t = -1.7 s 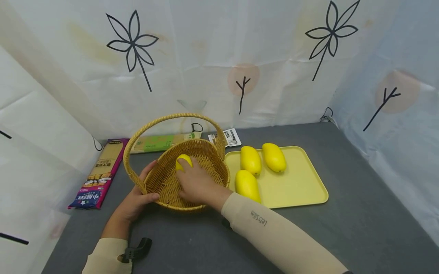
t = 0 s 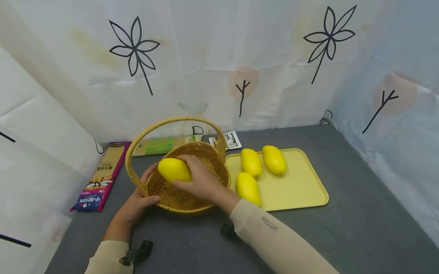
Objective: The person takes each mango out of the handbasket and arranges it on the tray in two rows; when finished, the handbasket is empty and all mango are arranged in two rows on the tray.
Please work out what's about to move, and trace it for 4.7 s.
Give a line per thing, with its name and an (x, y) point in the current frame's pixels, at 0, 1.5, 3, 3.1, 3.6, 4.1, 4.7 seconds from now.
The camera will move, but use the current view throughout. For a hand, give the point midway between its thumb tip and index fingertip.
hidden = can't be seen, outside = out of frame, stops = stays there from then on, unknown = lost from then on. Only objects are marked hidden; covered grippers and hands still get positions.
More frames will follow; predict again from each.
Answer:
yellow mango: (175, 170) (224, 195) (280, 183) (279, 183) (276, 188) stops
right hand: (173, 170) (224, 196) (281, 181) (281, 182) (279, 185) (277, 185) (280, 182)

